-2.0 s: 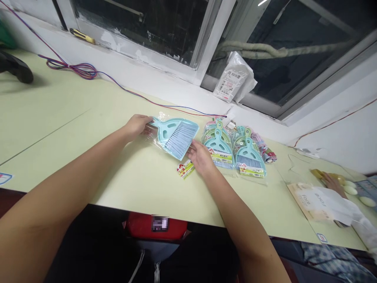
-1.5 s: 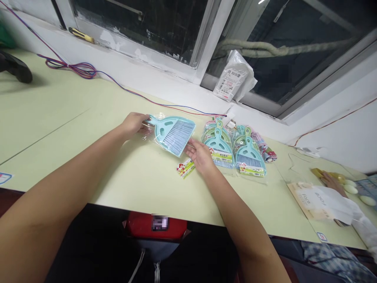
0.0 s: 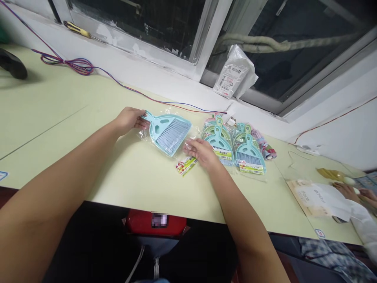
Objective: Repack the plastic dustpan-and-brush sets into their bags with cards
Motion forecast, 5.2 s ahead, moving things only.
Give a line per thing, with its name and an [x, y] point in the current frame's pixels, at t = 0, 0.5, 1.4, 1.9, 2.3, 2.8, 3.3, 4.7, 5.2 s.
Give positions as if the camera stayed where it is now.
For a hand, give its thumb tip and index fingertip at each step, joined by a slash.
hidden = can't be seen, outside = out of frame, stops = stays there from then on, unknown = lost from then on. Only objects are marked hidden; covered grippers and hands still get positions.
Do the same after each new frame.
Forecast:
teal dustpan-and-brush set in clear bag: [168, 132] [163, 128] [160, 126] [159, 129] [158, 128] [155, 125] [152, 123] [151, 127] [151, 129]
green and white printed card: [186, 165] [186, 165] [186, 165] [186, 165] [186, 165] [186, 165] [181, 167] [178, 163] [181, 141]
left hand: [148, 113]/[146, 117] [141, 109]/[141, 113] [139, 107]/[138, 111] [139, 108]/[139, 112] [139, 107]/[137, 110] [133, 105]/[133, 108] [129, 104]/[130, 107] [129, 107]/[130, 111] [129, 110]/[127, 113]
right hand: [187, 140]/[190, 140] [179, 148]/[181, 149] [178, 148]/[179, 149] [184, 139]/[184, 144] [179, 142]/[181, 148] [180, 150]/[185, 155] [178, 158]/[188, 162] [173, 164]/[181, 164] [184, 151]/[183, 155]

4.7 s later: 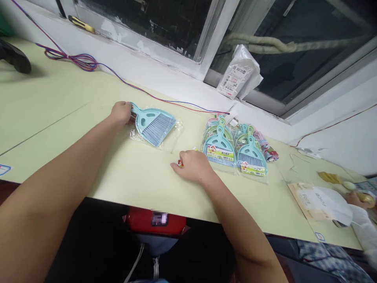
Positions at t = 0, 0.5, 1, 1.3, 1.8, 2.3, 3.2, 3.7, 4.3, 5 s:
green and white printed card: [180, 163] [183, 141] [186, 137] [186, 138] [186, 138] [189, 131] [191, 130] [184, 135] [187, 136] [186, 138]
left hand: [132, 105]/[134, 109] [132, 107]/[130, 111] [174, 137]/[184, 131] [183, 139]/[185, 141] [181, 136]/[184, 138] [179, 129]/[186, 129] [179, 123]/[182, 120] [185, 129]/[180, 135] [164, 121]/[158, 116] [167, 138]/[165, 133]
right hand: [175, 163]/[183, 163] [186, 151]/[185, 154] [188, 143]/[183, 140] [193, 142]/[186, 137] [196, 143]/[188, 137] [204, 131]/[201, 134] [197, 133]/[196, 135] [189, 136]/[189, 137] stops

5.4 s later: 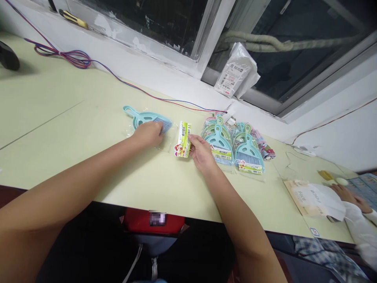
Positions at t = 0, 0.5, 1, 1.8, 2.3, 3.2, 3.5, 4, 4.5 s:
teal dustpan-and-brush set in clear bag: [150, 123] [150, 122] [150, 122] [151, 122] [151, 122] [152, 124] [153, 125] [157, 128] [161, 134]
green and white printed card: [183, 139] [183, 140] [183, 140] [182, 141] [182, 141] [183, 141] [180, 143] [178, 148] [178, 149]
left hand: [161, 135]/[160, 133] [161, 133]/[165, 129] [158, 140]/[159, 135] [157, 141]/[157, 137] [161, 139]/[163, 134] [162, 140]/[168, 135] [162, 139]/[167, 136] [165, 138]/[171, 136] [171, 144]/[177, 142]
right hand: [189, 135]/[188, 137] [188, 135]/[187, 137] [187, 136]/[186, 138] [187, 136]/[186, 138] [187, 136]/[186, 138] [187, 136]/[187, 138] [186, 139]/[187, 140] [182, 144]/[183, 144] [182, 144]/[183, 145]

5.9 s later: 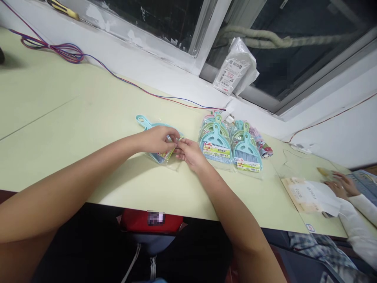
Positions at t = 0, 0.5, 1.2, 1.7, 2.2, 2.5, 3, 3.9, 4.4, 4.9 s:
teal dustpan-and-brush set in clear bag: [160, 140] [160, 141] [163, 142] [163, 143] [163, 144] [164, 144] [164, 144] [164, 143] [164, 143] [166, 135]
green and white printed card: [171, 149] [167, 145] [167, 144] [166, 144] [165, 145] [165, 146] [166, 146] [166, 145] [166, 145] [169, 135]
left hand: [174, 145]/[179, 141] [148, 122]/[147, 121] [146, 124]/[148, 125] [145, 125]/[148, 126] [163, 130]/[155, 116] [168, 142]/[163, 125] [166, 143]/[163, 124] [165, 139]/[162, 121] [150, 119]/[148, 126] [149, 111]/[145, 120]
right hand: [175, 141]/[178, 143] [174, 143]/[175, 143] [173, 143]/[175, 143] [169, 144]/[173, 144] [170, 144]/[173, 145] [170, 144]/[173, 145] [174, 143]/[175, 144] [175, 147]/[174, 146] [176, 147]/[176, 147] [193, 132]/[199, 130]

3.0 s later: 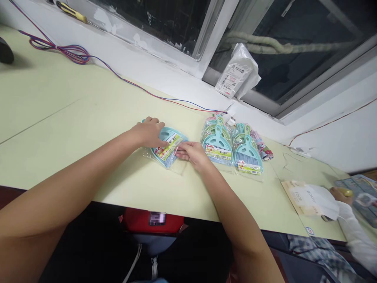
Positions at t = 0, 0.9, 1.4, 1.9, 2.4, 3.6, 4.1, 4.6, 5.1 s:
teal dustpan-and-brush set in clear bag: [167, 145] [167, 145] [167, 144] [169, 136] [170, 136] [173, 138] [174, 136] [173, 131] [171, 130]
green and white printed card: [169, 147] [169, 146] [169, 146] [172, 136] [173, 136] [176, 139] [178, 138] [177, 133] [174, 132]
left hand: [170, 144]/[166, 126] [169, 141]/[165, 123] [154, 120]/[151, 128] [153, 113]/[149, 122] [153, 112]/[151, 120] [155, 111]/[153, 119] [155, 110]/[154, 119] [155, 110]/[154, 118] [151, 107]/[152, 115]
right hand: [177, 145]/[179, 146] [178, 149]/[177, 147] [179, 149]/[179, 148] [196, 134]/[202, 132] [193, 137]/[202, 131] [184, 140]/[192, 135] [185, 138]/[185, 140] [195, 133]/[191, 138] [195, 136]/[189, 140]

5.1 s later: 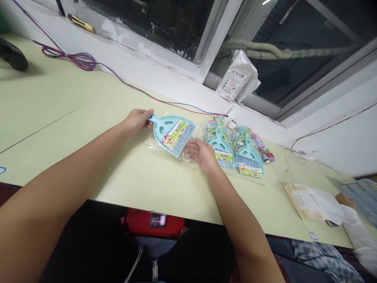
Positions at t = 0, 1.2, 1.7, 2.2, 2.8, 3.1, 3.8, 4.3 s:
teal dustpan-and-brush set in clear bag: [173, 133] [180, 156] [149, 111] [143, 106] [136, 100] stops
green and white printed card: [176, 134] [183, 159] [151, 114] [145, 108] [135, 101] stops
left hand: [154, 111]/[154, 118] [171, 121]/[166, 132] unknown
right hand: [196, 139]/[190, 142] [164, 136]/[172, 131] [152, 95]/[158, 95] unknown

